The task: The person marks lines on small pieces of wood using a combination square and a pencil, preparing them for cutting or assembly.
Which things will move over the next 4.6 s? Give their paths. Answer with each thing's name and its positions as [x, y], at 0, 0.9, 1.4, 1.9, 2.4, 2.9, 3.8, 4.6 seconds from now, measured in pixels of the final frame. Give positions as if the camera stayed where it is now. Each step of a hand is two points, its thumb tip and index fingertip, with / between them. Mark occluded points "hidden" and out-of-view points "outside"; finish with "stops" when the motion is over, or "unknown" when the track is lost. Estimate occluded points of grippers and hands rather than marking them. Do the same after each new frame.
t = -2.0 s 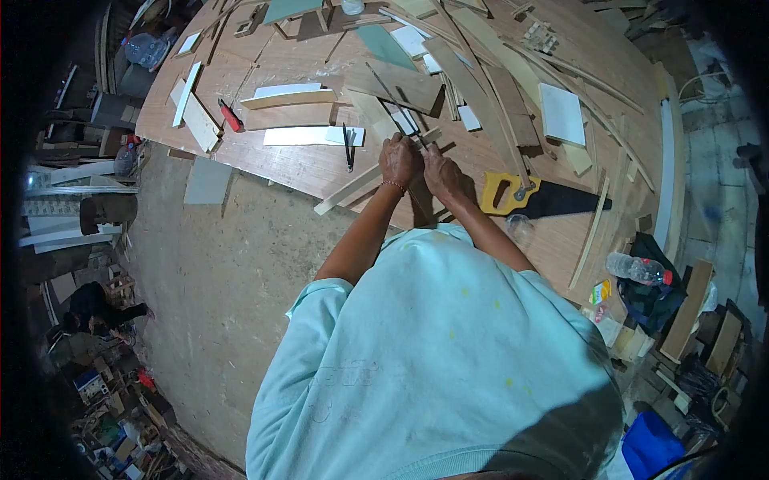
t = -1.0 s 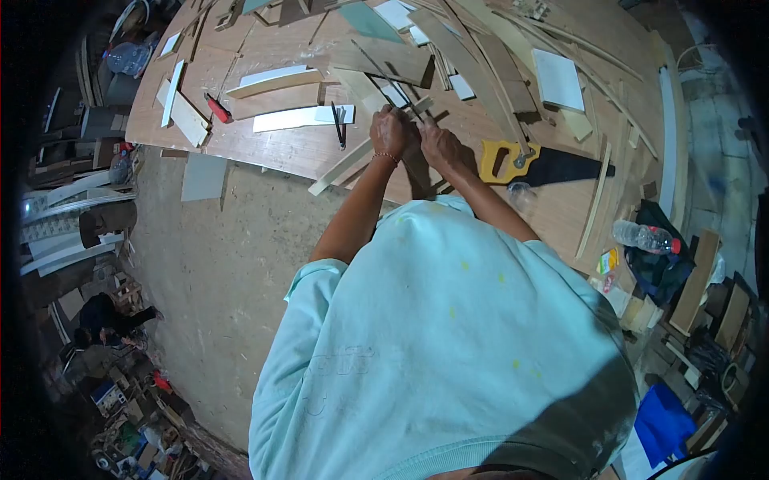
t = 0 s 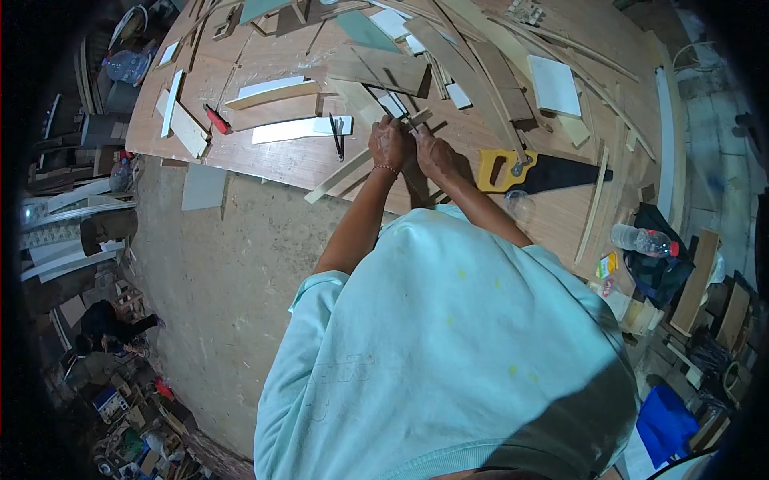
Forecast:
thin dark narrow-bladed saw: [396, 102] [399, 102] [406, 107] [399, 110] [392, 109] [392, 107] [398, 119] [430, 83]
left hand: [406, 132]/[402, 129] [404, 132]/[399, 126] [398, 129]/[394, 121] [399, 131]/[392, 125] [398, 131]/[392, 127] [396, 130]/[390, 126] [406, 144]/[396, 130] [408, 149]/[399, 134]
right hand: [416, 133]/[421, 137] [416, 129]/[418, 134] [423, 136]/[430, 139] [418, 140]/[427, 144] [417, 137]/[424, 141] [417, 133]/[424, 139] [423, 145]/[431, 147] [414, 102]/[420, 104]

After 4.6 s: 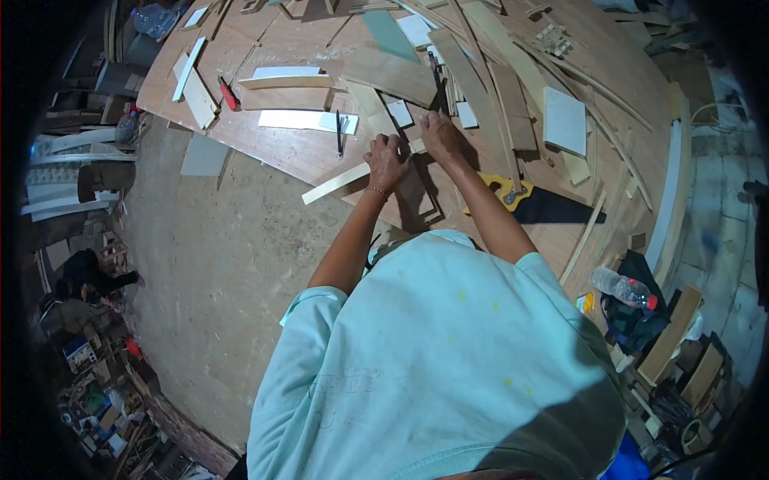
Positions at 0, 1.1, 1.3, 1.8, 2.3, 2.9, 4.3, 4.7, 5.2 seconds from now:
long narrow wood strip: [364, 169] [370, 167] [370, 167] [371, 165] [371, 167] [367, 168] [217, 174] [215, 170] [208, 166]
thin dark narrow-bladed saw: [441, 98] [293, 72] stops
left hand: [406, 159]/[400, 143] [397, 122]/[379, 127] [397, 126]/[381, 128] [397, 128]/[381, 129] [397, 124]/[381, 129] [395, 122]/[381, 127] [228, 153]/[223, 150] [228, 151]/[222, 147] [218, 142]/[212, 141]
right hand: [421, 115]/[427, 118] [415, 115]/[422, 126] [414, 112]/[422, 120] [418, 113]/[423, 120] [412, 115]/[419, 124] [411, 112]/[419, 123] [223, 107]/[237, 103] [226, 105]/[235, 93] [231, 100]/[236, 90]

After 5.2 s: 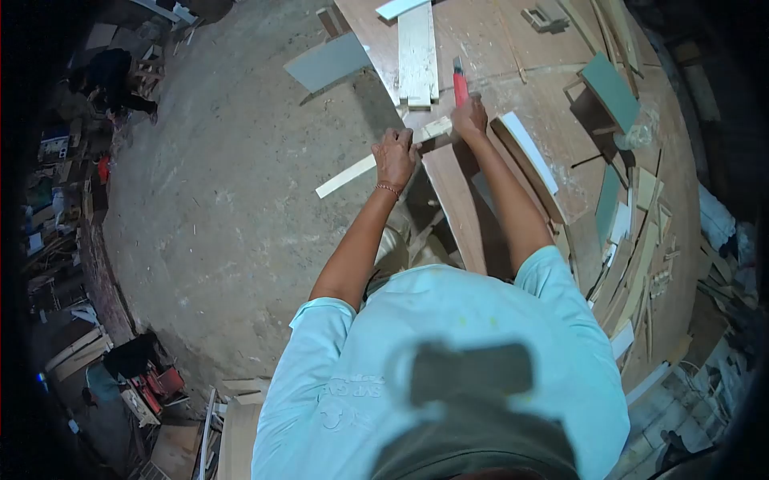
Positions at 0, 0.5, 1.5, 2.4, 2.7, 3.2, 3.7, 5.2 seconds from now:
long narrow wood strip: [382, 156] [364, 94] [368, 78] [372, 77] stops
red utility knife: [460, 86] [460, 81] [431, 88] [428, 83] [428, 79] [430, 81] [428, 80] [430, 71]
left hand: [417, 145]/[410, 134] [401, 91]/[397, 80] [408, 73]/[399, 70] [405, 69]/[404, 67] [407, 69]/[405, 67] stops
right hand: [460, 107]/[470, 100] [450, 84]/[462, 93] [428, 102]/[436, 104] [420, 91]/[435, 98] [423, 85]/[436, 94] [419, 84]/[430, 90] [420, 86]/[435, 93] [427, 80]/[431, 84]

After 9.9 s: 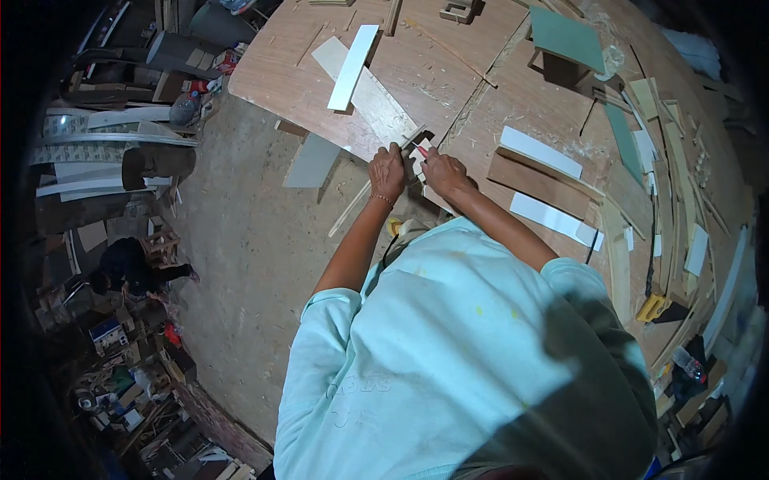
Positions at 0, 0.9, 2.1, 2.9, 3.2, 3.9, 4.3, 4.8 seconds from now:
long narrow wood strip: [376, 179] [387, 188] [377, 168] stops
left hand: [404, 157]/[395, 153] [403, 157]/[396, 152] [404, 148]/[406, 142] [405, 146]/[405, 141] unknown

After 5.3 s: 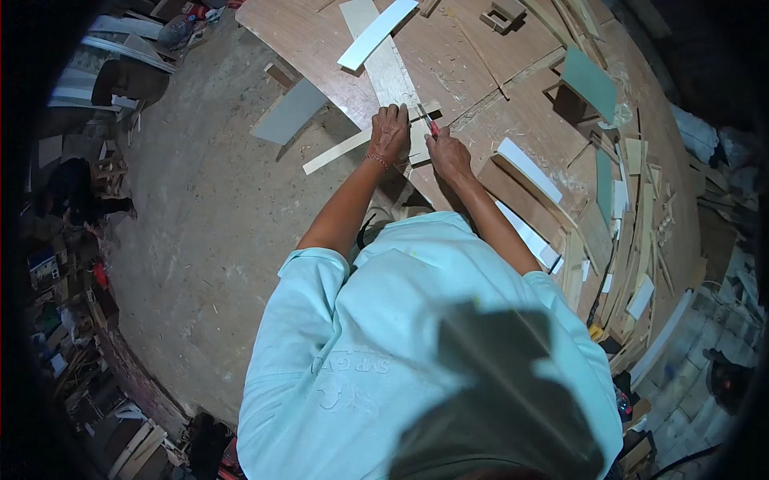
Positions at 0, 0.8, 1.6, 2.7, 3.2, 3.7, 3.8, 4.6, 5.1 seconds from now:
long narrow wood strip: [370, 134] [371, 133] [368, 131] [372, 130] [377, 144] [400, 163] [410, 174] [461, 236] [510, 265]
red utility knife: [433, 127] [431, 128] [427, 120] [426, 120] [437, 131] [462, 140] [472, 149] [524, 243] [568, 262]
left hand: [405, 124]/[403, 111] [413, 123]/[406, 112] [403, 116]/[403, 112] [404, 111]/[403, 107] [415, 115]/[406, 118] [432, 123]/[427, 127] [444, 129]/[439, 137] [488, 227]/[488, 223] [546, 255]/[537, 249]
right hand: [427, 138]/[443, 139] [425, 138]/[442, 139] [423, 129]/[436, 130] [421, 130]/[434, 130] [433, 142]/[446, 141] [458, 153]/[466, 156] [465, 159]/[474, 161] [526, 250]/[535, 241] [564, 266]/[572, 257]

